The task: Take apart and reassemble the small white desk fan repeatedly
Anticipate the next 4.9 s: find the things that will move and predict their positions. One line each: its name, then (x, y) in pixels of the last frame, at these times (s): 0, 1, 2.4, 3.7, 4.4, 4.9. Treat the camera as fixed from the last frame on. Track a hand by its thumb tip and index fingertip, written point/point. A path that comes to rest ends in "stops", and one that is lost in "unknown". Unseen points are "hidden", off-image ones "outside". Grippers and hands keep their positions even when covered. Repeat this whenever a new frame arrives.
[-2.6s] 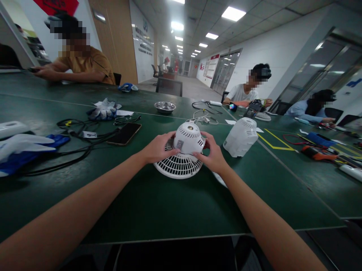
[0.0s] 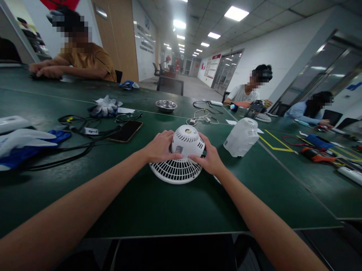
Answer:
white round fan grille with motor: (176, 163) (181, 158) (182, 158) (181, 153) (188, 140) (188, 141)
white vented motor cover: (187, 143) (188, 142) (189, 145) (195, 138) (199, 136) (200, 137)
left hand: (182, 156)/(183, 137) (181, 153)/(182, 124) (185, 161)/(188, 129) (166, 130)/(167, 133) (175, 138)/(175, 138) (176, 139)/(175, 139)
right hand: (190, 157)/(197, 132) (193, 157)/(200, 131) (196, 160)/(197, 134) (196, 154)/(205, 130) (206, 139)/(196, 145) (203, 141)/(198, 144)

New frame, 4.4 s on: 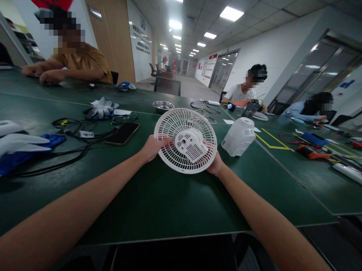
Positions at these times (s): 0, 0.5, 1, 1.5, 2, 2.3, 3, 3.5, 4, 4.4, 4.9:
white vented motor cover: (195, 138) (196, 138) (213, 135) (220, 144) (220, 144) (220, 144) (220, 144) (220, 144) (220, 144) (227, 144) (227, 145)
stack of white motor covers: (239, 137) (239, 137) (239, 137) (241, 135) (239, 134) (239, 133) (238, 133) (248, 122) (226, 125) (239, 128) (237, 133)
right hand: (203, 140)/(194, 145) (200, 142)/(195, 145) (211, 141)/(220, 130) (221, 140)/(227, 131) (231, 142)/(250, 135) (228, 141)/(244, 139) (225, 144)/(243, 140) (232, 135)/(252, 131) (215, 139)/(230, 134) (228, 138)/(246, 133) (233, 135)/(253, 128)

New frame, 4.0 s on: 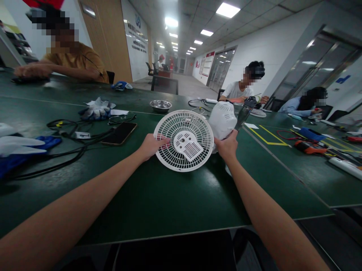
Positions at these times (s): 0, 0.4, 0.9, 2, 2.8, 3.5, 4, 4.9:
white round fan grille with motor: (184, 141) (184, 140) (183, 141) (183, 141) (183, 141) (183, 141) (182, 139) (175, 152)
white vented motor cover: (216, 145) (224, 141) (224, 141) hidden hidden hidden hidden hidden
white vented motor cover: hidden hidden (241, 120) (219, 121) (207, 137) (202, 135) stops
stack of white motor covers: (222, 122) (236, 125) (234, 130) (232, 133) stops
right hand: (212, 136)/(228, 131) (226, 135)/(243, 129) (231, 132)/(250, 125) (218, 134)/(232, 122) (203, 146)/(212, 143) (197, 141)/(189, 148) (198, 139)/(191, 143) (190, 154)/(201, 143)

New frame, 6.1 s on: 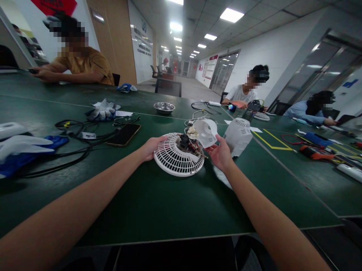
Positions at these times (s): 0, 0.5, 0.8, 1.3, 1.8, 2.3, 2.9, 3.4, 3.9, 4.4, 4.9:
white round fan grille with motor: (179, 154) (178, 155) (178, 155) (179, 157) (178, 164) (178, 164) (178, 163) (181, 162) stops
white vented motor cover: (206, 132) (189, 139) (189, 140) (190, 140) (188, 143) stops
left hand: (168, 138)/(172, 139) (168, 138)/(172, 138) (168, 138)/(171, 138) (172, 142)/(172, 130) (181, 155)/(180, 143) (181, 155)/(180, 143) (182, 157)/(180, 143) (181, 159)/(181, 127) (185, 165)/(182, 127) (185, 163)/(185, 128) (186, 164)/(185, 130)
right hand: (215, 135)/(214, 134) (194, 153)/(201, 134) (195, 153)/(202, 132) (195, 153)/(201, 133) (194, 156)/(198, 134) (191, 156)/(198, 134) (190, 156)/(197, 133) (192, 160)/(199, 132) (196, 163)/(197, 134) stops

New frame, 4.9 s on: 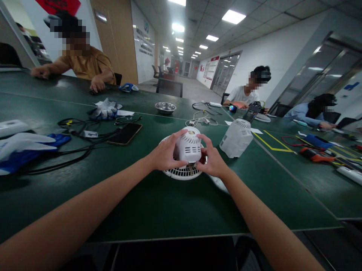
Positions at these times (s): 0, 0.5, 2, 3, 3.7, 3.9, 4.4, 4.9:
white round fan grille with motor: (182, 160) (182, 160) (191, 140) (189, 145) stops
white vented motor cover: (189, 145) (188, 144) (201, 139) (218, 135) (224, 146) stops
stack of white motor covers: (236, 139) (236, 139) (236, 139) (236, 139) (240, 135) (239, 137) (243, 130) (226, 126)
left hand: (187, 164)/(187, 130) (187, 163)/(186, 129) (175, 138)/(175, 139) (176, 143)/(174, 142) stops
right hand: (196, 164)/(197, 136) (190, 159)/(200, 132) (208, 140)/(196, 142) (212, 142)/(223, 132) (230, 139)/(240, 128) (232, 142)/(250, 134) (232, 138)/(249, 137) (218, 137)/(232, 133)

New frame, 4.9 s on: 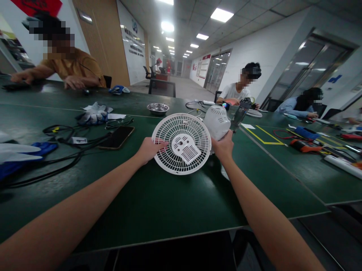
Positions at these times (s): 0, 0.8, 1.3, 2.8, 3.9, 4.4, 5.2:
white round fan grille with motor: (182, 144) (181, 144) (181, 144) (182, 143) (181, 142) (177, 148) (175, 155)
white vented motor cover: (213, 148) (224, 141) (225, 142) hidden hidden hidden hidden
white vented motor cover: hidden hidden (240, 122) (208, 136) (206, 137) stops
stack of white motor covers: (217, 123) (234, 129) (234, 132) (234, 135) stops
left hand: (168, 144)/(167, 142) (168, 144)/(167, 142) (168, 144)/(167, 142) (168, 144)/(167, 143) (167, 142)/(166, 142) (153, 128)/(166, 137) (163, 140)/(167, 139)
right hand: (210, 134)/(225, 130) (230, 133)/(248, 127) (234, 130)/(250, 124) (203, 143)/(214, 135) (196, 140)/(187, 146) (193, 146)/(204, 140) (205, 141)/(210, 131)

